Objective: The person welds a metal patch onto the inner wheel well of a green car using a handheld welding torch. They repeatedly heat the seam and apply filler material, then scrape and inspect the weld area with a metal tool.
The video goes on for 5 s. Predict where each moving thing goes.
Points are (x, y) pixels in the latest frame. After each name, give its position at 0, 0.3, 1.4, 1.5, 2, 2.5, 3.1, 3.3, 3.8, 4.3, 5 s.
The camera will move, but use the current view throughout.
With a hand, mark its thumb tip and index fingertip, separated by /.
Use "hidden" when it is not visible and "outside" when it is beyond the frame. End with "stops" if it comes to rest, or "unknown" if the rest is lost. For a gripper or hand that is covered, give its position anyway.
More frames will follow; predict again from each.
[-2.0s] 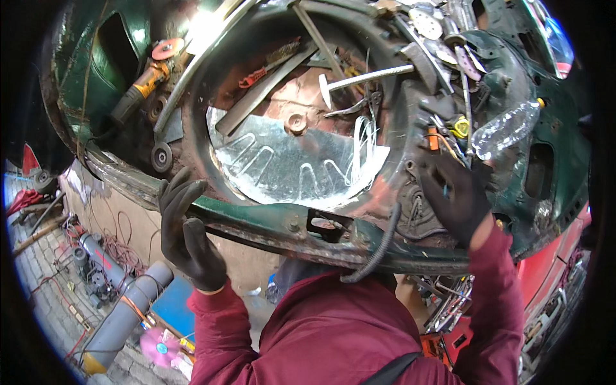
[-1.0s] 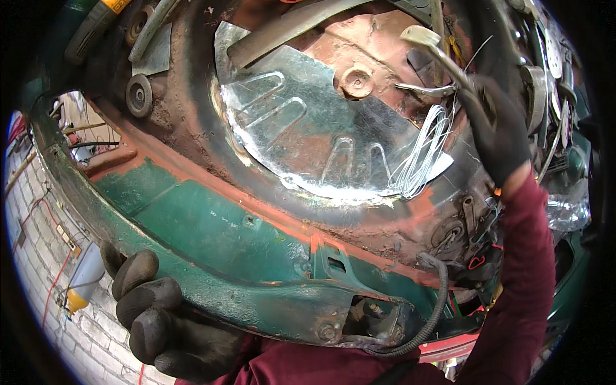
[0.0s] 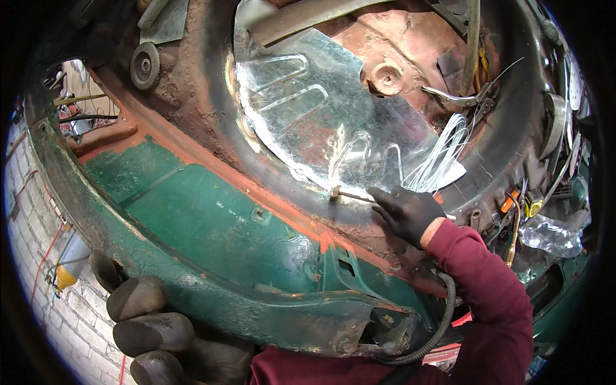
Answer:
metal hammer with ribbed handle: (360, 197) (360, 196) (348, 187) (350, 191) (343, 185) (343, 185) (360, 175) (390, 166) (425, 164) (421, 162) (419, 162)
left hand: outside/(142, 364) outside/(151, 358) outside/(153, 361) outside/(156, 359) outside/(157, 365) outside/(159, 352) outside/(155, 372) outside/(130, 361) (171, 375)/(132, 341) (171, 369)/(122, 348) (44, 290)/(40, 192)
right hand: (379, 210)/(372, 187) (377, 209)/(370, 186) (370, 205)/(363, 179) (366, 204)/(360, 182) (363, 202)/(354, 176) (362, 201)/(357, 179) (377, 195)/(372, 170) (409, 194)/(405, 167) (438, 198)/(443, 172) (435, 197)/(440, 169) (432, 195)/(436, 168)

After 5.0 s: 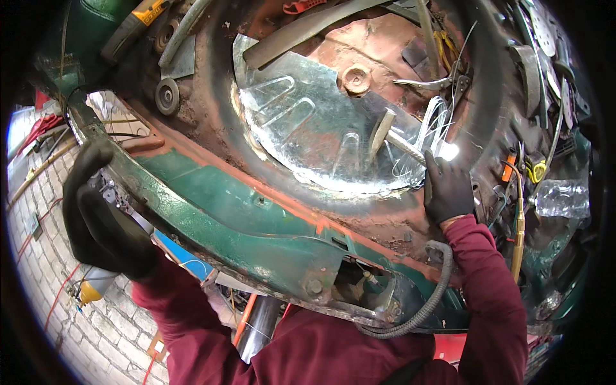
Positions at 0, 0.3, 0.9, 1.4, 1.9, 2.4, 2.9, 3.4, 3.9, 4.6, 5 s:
metal hammer with ribbed handle: (408, 148) (401, 144) (384, 175) (357, 190) (350, 188) (365, 153) (425, 74) (431, 82) stops
brass welding torch with hoses: (518, 253) (518, 253) (518, 253) (518, 253) (518, 253) (518, 253) (518, 253) (518, 253) (516, 252) (536, 270) (534, 262)
left hand: (81, 203)/(97, 150) (85, 137)/(105, 106) (64, 169)/(91, 123) (60, 190)/(82, 140) (62, 183)/(82, 136) (59, 177)/(82, 126) (66, 165)/(88, 122) (87, 146)/(102, 114) (106, 105)/(118, 88) (148, 71)/(165, 53) (502, 136)/(496, 107)
right hand: (429, 180)/(427, 152) (426, 179)/(422, 150) (403, 196)/(395, 168) (385, 202)/(368, 180) (379, 200)/(362, 178) (393, 174)/(377, 149) (452, 121)/(449, 92) (530, 207)/(541, 172) (509, 295)/(537, 270) (500, 305)/(525, 294) (498, 296)/(525, 293)

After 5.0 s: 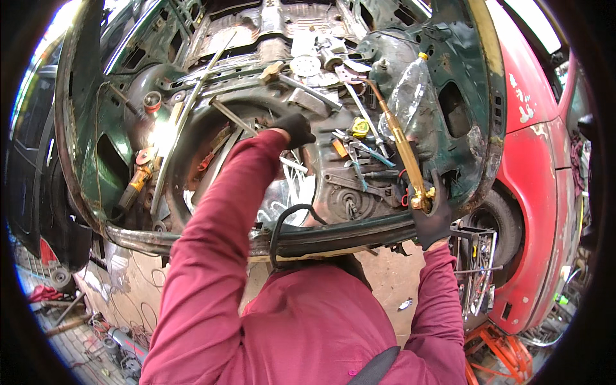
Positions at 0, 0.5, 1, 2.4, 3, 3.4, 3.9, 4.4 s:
brass welding torch with hoses: (406, 154) (401, 156) (401, 158) (347, 265) (283, 264) (310, 271) (307, 287) (300, 292)
orange lighter: (339, 148) (328, 128) (315, 107) (325, 308) (218, 291) (181, 279) (182, 275) (168, 282)
left hand: (307, 142)/(299, 136) (340, 147)/(331, 147) (300, 93)/(296, 93) (355, 312)/(359, 292) (232, 280)/(234, 258) (183, 263)/(184, 243) (161, 242)/(182, 238) (161, 248)/(177, 251)
right hand: (411, 198)/(434, 170) (408, 205)/(432, 177) (404, 201)/(429, 167) (371, 341)/(391, 308) (325, 336)/(322, 332) (349, 343)/(346, 335) (348, 355)/(348, 340) (337, 363)/(339, 341)

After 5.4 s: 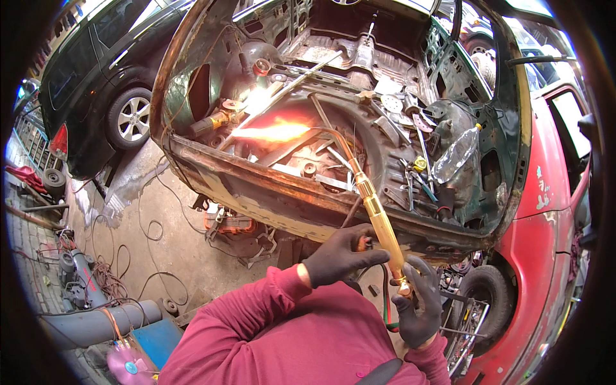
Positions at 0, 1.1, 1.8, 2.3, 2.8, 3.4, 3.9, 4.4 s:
brass welding torch with hoses: (379, 221) (411, 221) (428, 228) (427, 227) (427, 224) (523, 173) (424, 134) (350, 117)
orange lighter: (363, 243) (399, 239) (402, 286) (402, 285) (400, 282) (262, 160) (255, 160) (253, 164)
left hand: (383, 250)/(383, 243) (423, 248)/(417, 248) (416, 303)/(434, 279) (415, 300)/(434, 278) (414, 297)/(434, 275) (280, 149)/(279, 136) (262, 145)/(258, 141) (252, 151)/(249, 150)
right hand: (389, 298)/(406, 265) (437, 291)/(420, 280) (447, 287)/(432, 285) (447, 284)/(434, 279) (448, 281)/(436, 272) (574, 243)/(573, 213) unknown

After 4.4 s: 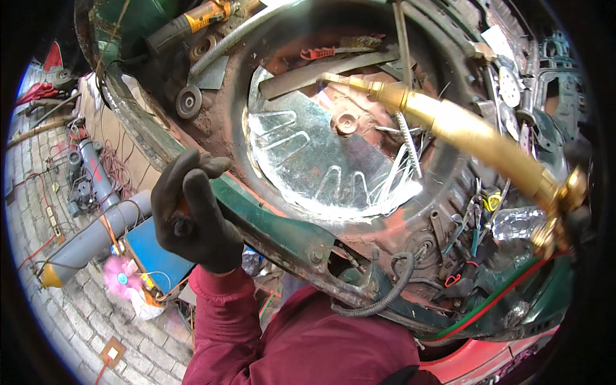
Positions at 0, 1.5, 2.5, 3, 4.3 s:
brass welding torch with hoses: (462, 130) (360, 201) (338, 207) stops
orange lighter: (183, 214) (180, 224) (174, 225) (173, 231) (165, 243)
left hand: (183, 177)/(185, 151) (149, 246)/(165, 192) (158, 237)/(139, 194) (158, 242)/(136, 200) (149, 252)/(126, 202)
right hand: (572, 178)/(566, 139) (417, 229)/(421, 196) (388, 229)/(389, 203) (387, 234)/(383, 208) (395, 233)/(381, 210)

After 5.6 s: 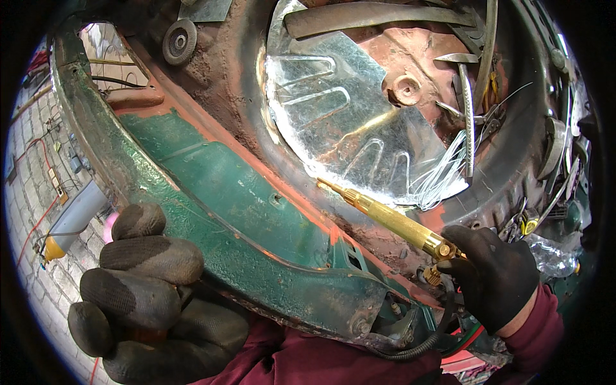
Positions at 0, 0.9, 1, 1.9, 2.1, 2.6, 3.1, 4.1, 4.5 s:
left hand: (131, 352)/(68, 291) (135, 360)/(67, 292) (134, 359)/(67, 291) (136, 373)/(62, 299) (135, 373)/(62, 296) (125, 368)/(48, 298) (143, 307)/(81, 348) unknown

